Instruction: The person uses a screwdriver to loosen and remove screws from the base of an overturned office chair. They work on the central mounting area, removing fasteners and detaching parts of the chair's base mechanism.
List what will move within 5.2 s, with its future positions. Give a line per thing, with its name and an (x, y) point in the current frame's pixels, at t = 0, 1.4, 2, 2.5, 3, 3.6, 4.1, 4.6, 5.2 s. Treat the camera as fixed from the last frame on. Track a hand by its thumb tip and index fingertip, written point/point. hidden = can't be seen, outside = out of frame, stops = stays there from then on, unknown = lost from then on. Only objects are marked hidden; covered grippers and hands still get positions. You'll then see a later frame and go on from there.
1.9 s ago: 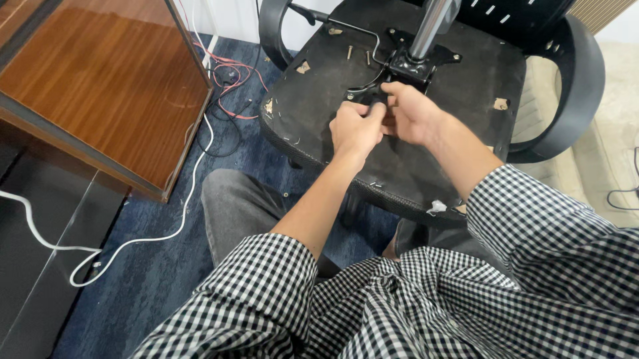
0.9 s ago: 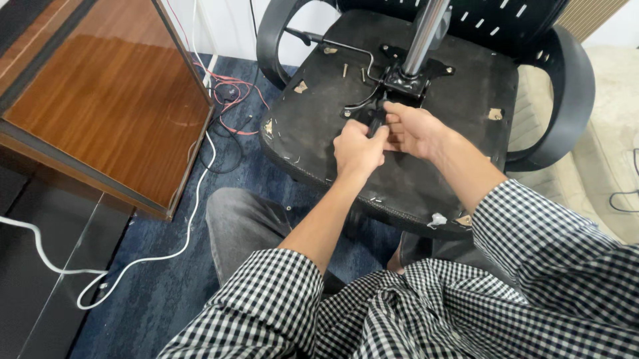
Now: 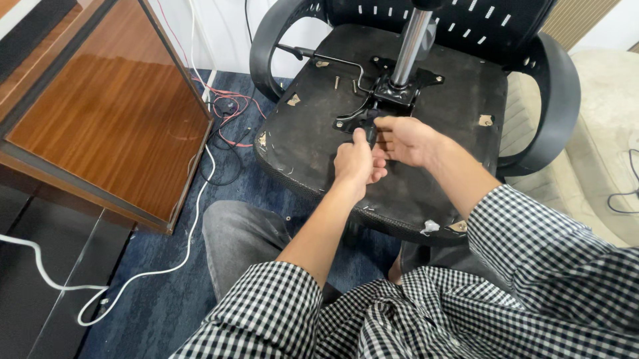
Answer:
left hand: (360, 125)/(382, 154) (375, 132)/(377, 157) (364, 130)/(373, 151) (362, 134)/(371, 157) (369, 131)/(361, 146) (361, 131)/(373, 155) (369, 129)/(377, 158) (377, 126)/(361, 144) (360, 127)/(359, 144)

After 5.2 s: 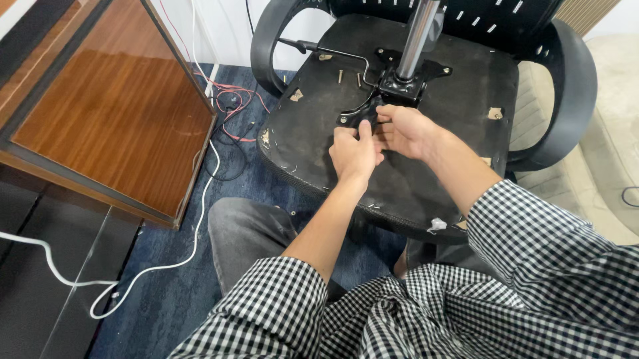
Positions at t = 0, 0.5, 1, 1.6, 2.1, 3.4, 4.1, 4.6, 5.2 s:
left hand: (367, 119)/(364, 136) (372, 121)/(372, 144) (383, 124)/(366, 126) (379, 116)/(355, 119) (380, 120)/(359, 123) (362, 106)/(367, 131) (373, 107)/(356, 119) (369, 116)/(360, 127) (358, 104)/(355, 125)

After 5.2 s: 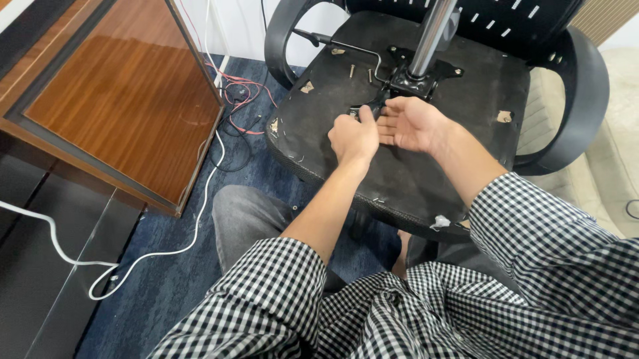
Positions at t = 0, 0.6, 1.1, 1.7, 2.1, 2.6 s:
left hand: (366, 104)/(362, 124) (369, 107)/(373, 132) (364, 107)/(374, 132) (381, 111)/(371, 136) (366, 109)/(373, 132) (357, 108)/(369, 132)

